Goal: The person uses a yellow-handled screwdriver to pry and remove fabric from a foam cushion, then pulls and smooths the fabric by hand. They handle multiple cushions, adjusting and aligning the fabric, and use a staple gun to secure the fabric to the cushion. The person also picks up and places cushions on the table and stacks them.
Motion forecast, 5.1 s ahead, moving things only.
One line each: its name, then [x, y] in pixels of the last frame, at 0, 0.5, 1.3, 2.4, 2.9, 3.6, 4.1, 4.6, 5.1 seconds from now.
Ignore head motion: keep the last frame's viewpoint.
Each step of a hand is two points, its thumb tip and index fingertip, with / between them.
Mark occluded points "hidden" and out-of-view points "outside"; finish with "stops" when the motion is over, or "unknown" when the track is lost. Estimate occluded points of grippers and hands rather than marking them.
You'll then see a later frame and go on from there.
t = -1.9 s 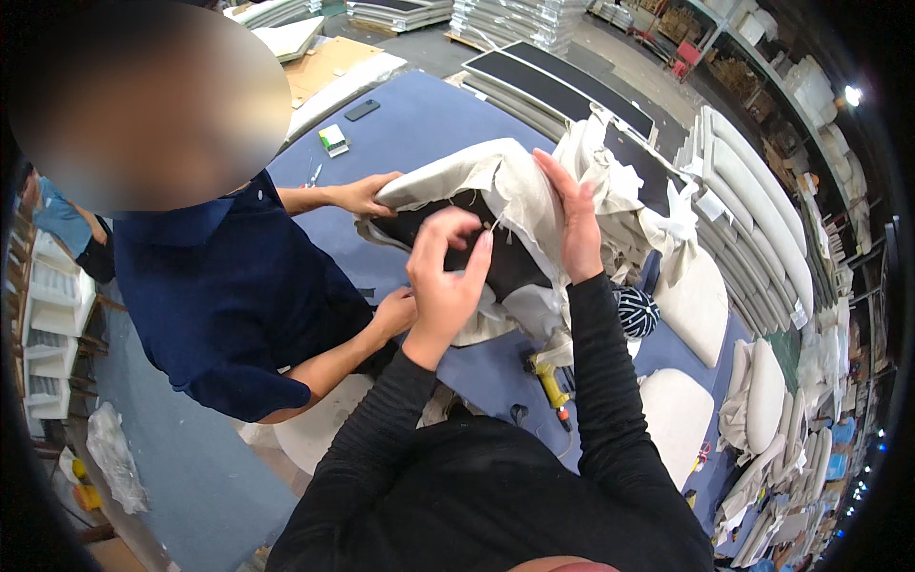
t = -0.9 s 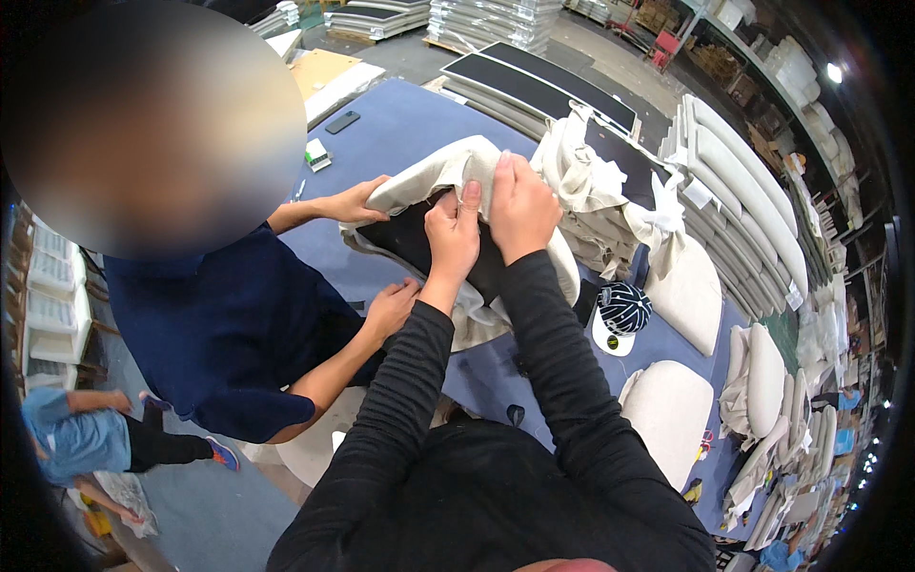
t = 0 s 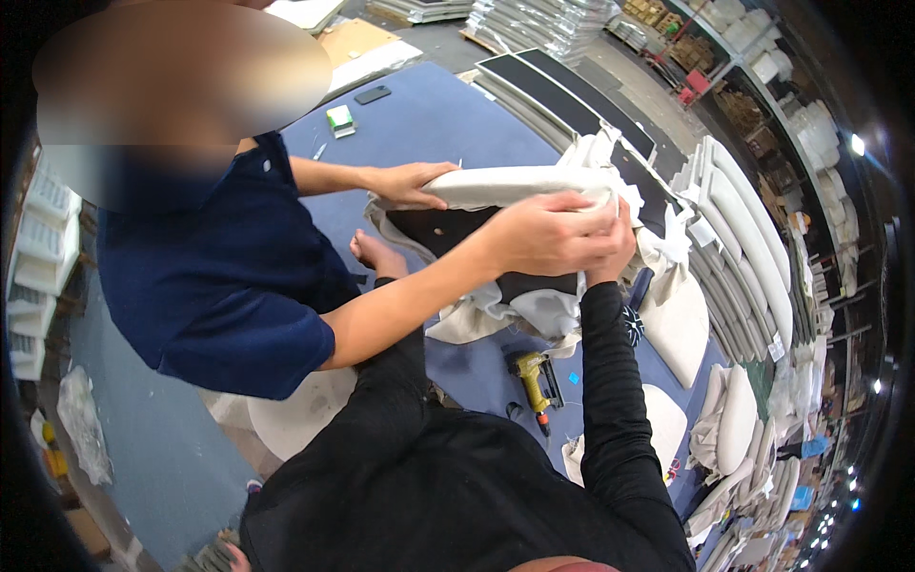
beige seat cushion with loose fabric and black base: [486, 229] [491, 234] [487, 224] [506, 254] [514, 239] [522, 234] [525, 230] [516, 240] [527, 236]
left hand: [453, 174]/[457, 183] [522, 199]/[521, 203] [572, 346]/[575, 343] [569, 205]/[556, 166] [539, 188]/[530, 178] [544, 177]/[543, 173] [534, 195]/[526, 182] [533, 184]/[540, 163] [548, 181]/[559, 169]
right hand: [591, 209]/[610, 191] [583, 206]/[601, 190] [569, 214]/[591, 199] [581, 219]/[588, 185] [553, 196]/[566, 174] [547, 198]/[571, 182] [532, 218]/[568, 176] [574, 190]/[572, 177] [563, 205]/[576, 183]

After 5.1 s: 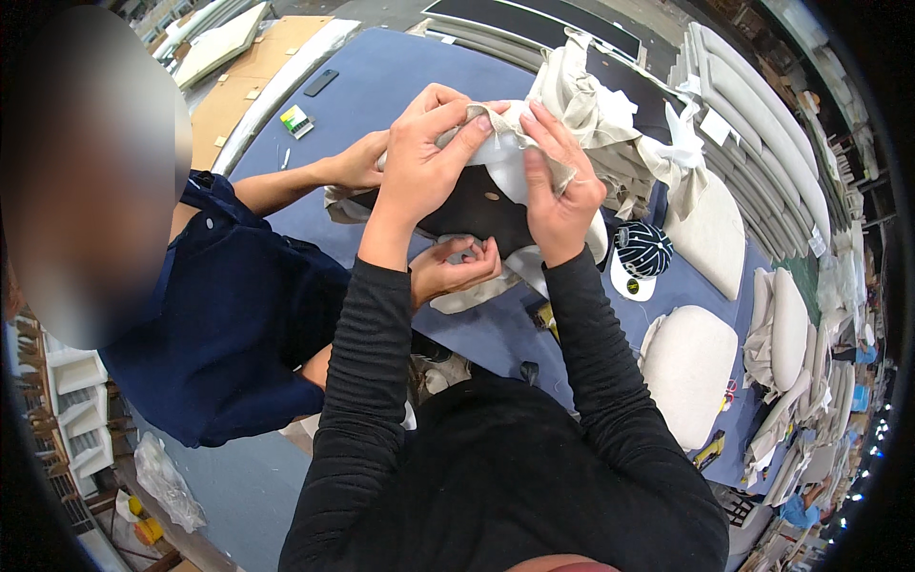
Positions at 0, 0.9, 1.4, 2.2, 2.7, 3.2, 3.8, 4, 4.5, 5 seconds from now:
beige seat cushion with loose fabric and black base: [479, 200] [511, 189] [481, 207] [471, 214] [474, 188] [493, 170] [486, 169] [492, 168] [473, 175] [484, 187]
yellow-handled screwdriver: hidden hidden [489, 139] [448, 146] [606, 146] [614, 192] [576, 129] [576, 118] [610, 329] [607, 316]
left hand: [485, 126]/[496, 107] [481, 78]/[495, 78] [356, 59]/[383, 64] [337, 173]/[377, 193] [462, 56]/[476, 81] [521, 60]/[528, 64] [520, 61]/[523, 69] [515, 55]/[518, 63] [477, 78]/[493, 78] [488, 133]/[496, 109]
right hand: [513, 150]/[520, 118] [555, 154]/[556, 124] [575, 321]/[580, 328] [420, 196]/[422, 179] [599, 171]/[601, 154] [564, 148]/[600, 131] [534, 112]/[556, 90] [532, 105]/[549, 83] [610, 350]/[619, 341] [597, 206]/[608, 179]

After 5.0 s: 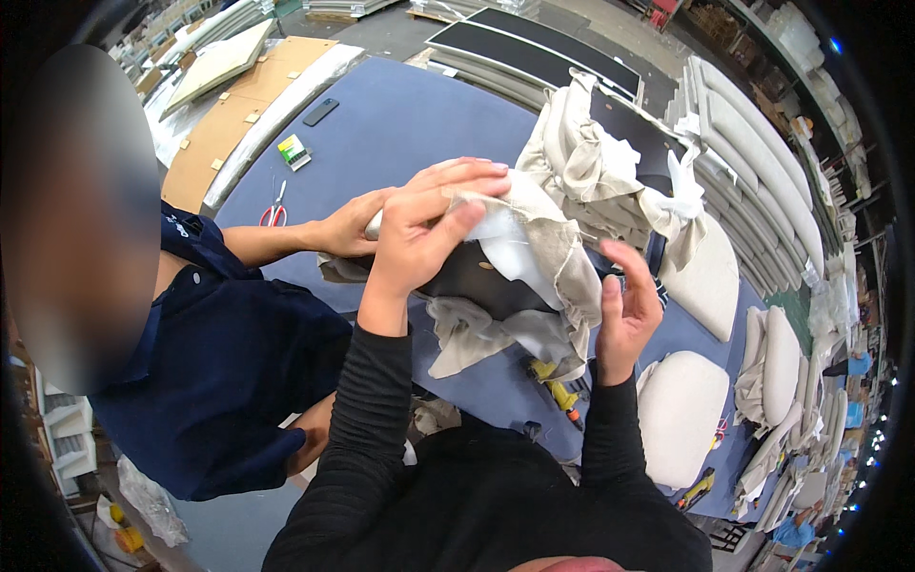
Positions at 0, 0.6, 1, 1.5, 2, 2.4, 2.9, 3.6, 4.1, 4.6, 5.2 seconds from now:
beige seat cushion with loose fabric and black base: [486, 265] [481, 251] [502, 263] [504, 289] [502, 304] [498, 275] [484, 268] [475, 266] [475, 261] [482, 265] [489, 267]
yellow pneumatic staple gun: [559, 389] [559, 389] [559, 389] [559, 389] [559, 389] [559, 389] [554, 374] [573, 379] [527, 356] [518, 363] [522, 363]
left hand: [493, 207]/[503, 179] [491, 216]/[494, 202] [497, 250]/[508, 234] [478, 298]/[495, 284] [492, 329]/[497, 282] [504, 252]/[503, 190] [506, 181]/[502, 139] [539, 199]/[524, 152] [499, 205]/[510, 164] [500, 214]/[512, 171] [507, 210]/[520, 175]
right hand: [598, 277]/[611, 248] [513, 234]/[517, 222] [504, 329]/[511, 312] [499, 319]/[489, 295] [481, 349]/[493, 301] [458, 334]/[456, 321] [549, 397]/[561, 370] [555, 336]/[543, 292] [496, 302]/[496, 267] [477, 303]/[487, 270] [479, 296]/[483, 264]

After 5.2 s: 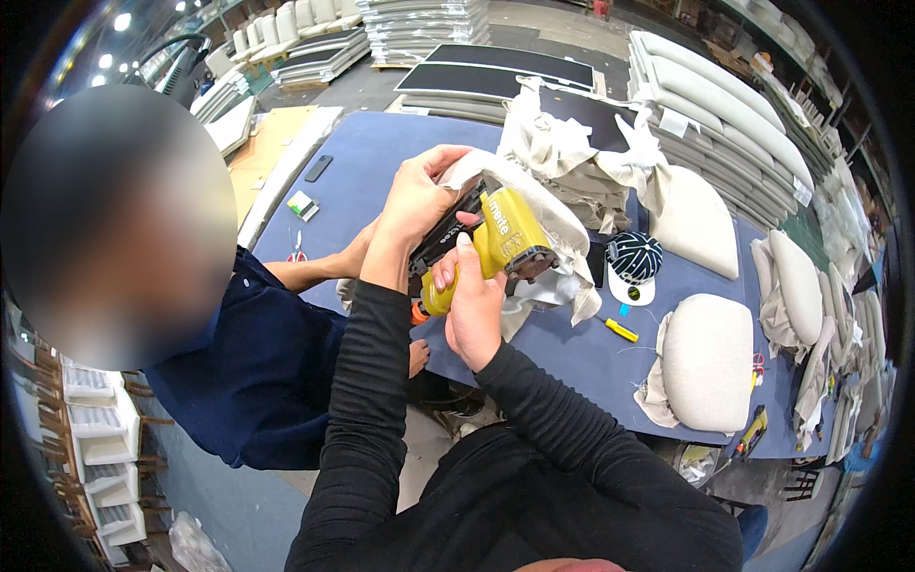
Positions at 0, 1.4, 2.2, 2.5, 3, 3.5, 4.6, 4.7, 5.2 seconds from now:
beige seat cushion with loose fabric and black base: [472, 229] [466, 222] [472, 226] [475, 224] [456, 225] [448, 219] [470, 228] [455, 226] [444, 234]
yellow pneumatic staple gun: [483, 243] [604, 372] stops
left hand: [473, 182]/[476, 156] [445, 178]/[432, 149] [487, 195]/[488, 175] [480, 190]/[480, 174] [453, 178]/[442, 167] [459, 184]/[451, 171] [438, 191]/[440, 177] [398, 182]/[397, 171] [474, 420]/[470, 413]
right hand: [461, 238]/[461, 219] [568, 221]/[567, 207] [498, 167]/[493, 139] [491, 167]/[486, 138] [466, 172]/[463, 144] [462, 175]/[458, 143] [479, 168]/[470, 144] [463, 170]/[461, 143] [425, 157]/[437, 135]

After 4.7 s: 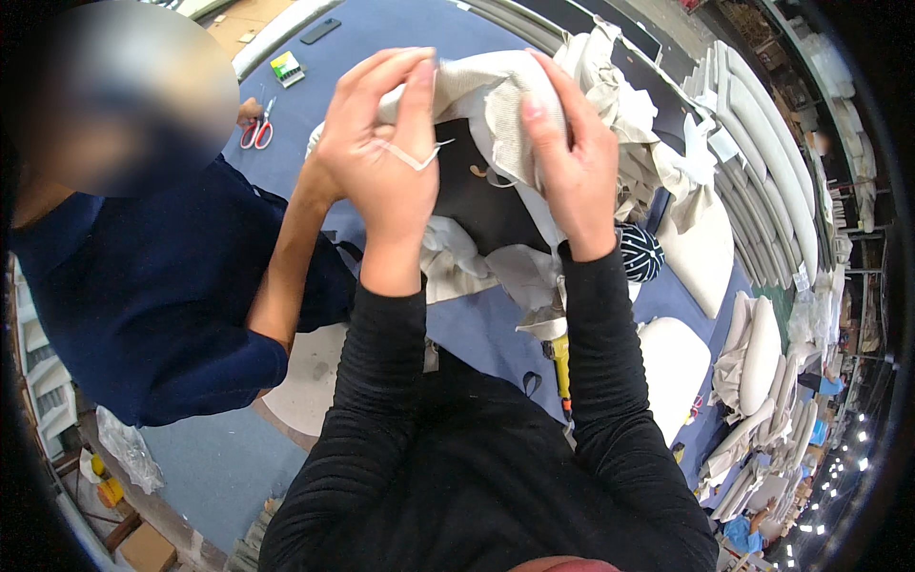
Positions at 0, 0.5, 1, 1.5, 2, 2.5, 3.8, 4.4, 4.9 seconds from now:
beige seat cushion with loose fabric and black base: [479, 172] [458, 155] [448, 154] [448, 157] [436, 144] [459, 146] [436, 150] [454, 163] [454, 178]
left hand: [419, 79]/[425, 62] [413, 378]/[410, 366] [372, 404]/[369, 388] [380, 149]/[381, 135] [372, 104]/[392, 113] [389, 75]/[418, 76] [304, 149]/[323, 130] [352, 127]/[354, 117] [365, 114]/[354, 101]
right hand: [528, 101]/[535, 60] [474, 57]/[499, 35] [475, 180]/[517, 91] [438, 190]/[468, 107] [453, 194]/[482, 116] [516, 52]/[472, 60] [434, 87]/[489, 18] [477, 114]/[528, 51] [504, 151]/[556, 88]

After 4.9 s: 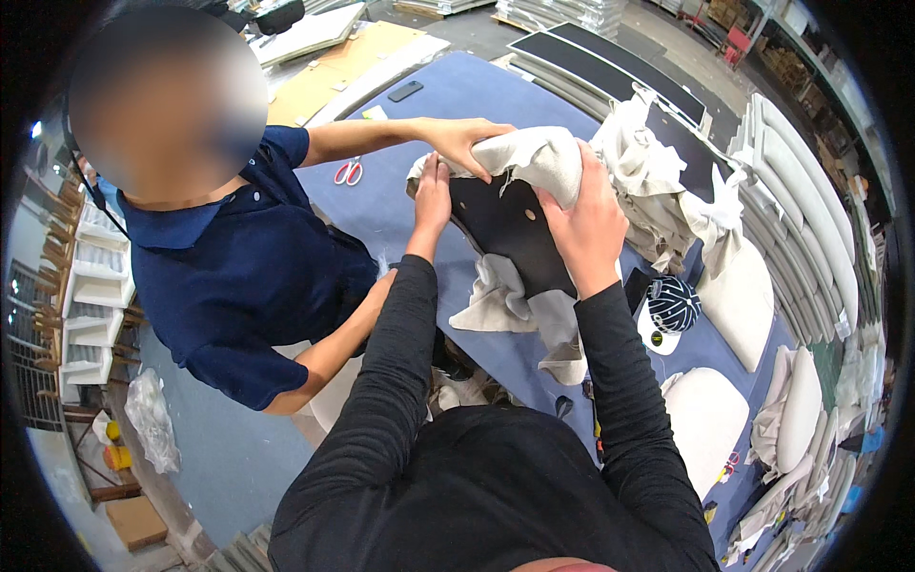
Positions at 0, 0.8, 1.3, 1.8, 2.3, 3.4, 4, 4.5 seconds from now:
beige seat cushion with loose fabric and black base: [515, 229] [512, 244] [520, 240] [494, 212] [448, 173] stops
beige upholstered seat cushion: [705, 422] [705, 422] [705, 422] [705, 422] [705, 422] [705, 422] [738, 459] [761, 441]
left hand: [444, 164]/[435, 154] [474, 161]/[462, 140] [479, 159]/[475, 153] [454, 362]/[452, 354] [415, 420]/[415, 413] [591, 533]/[597, 524] [654, 437]/[653, 402] [658, 397]/[643, 398]
right hand: [544, 191]/[578, 142] [504, 165]/[521, 118] [500, 174]/[512, 128] [487, 142]/[511, 115] [496, 293]/[505, 273] [551, 569]/[557, 565] [667, 511]/[677, 506] [728, 464]/[729, 459]

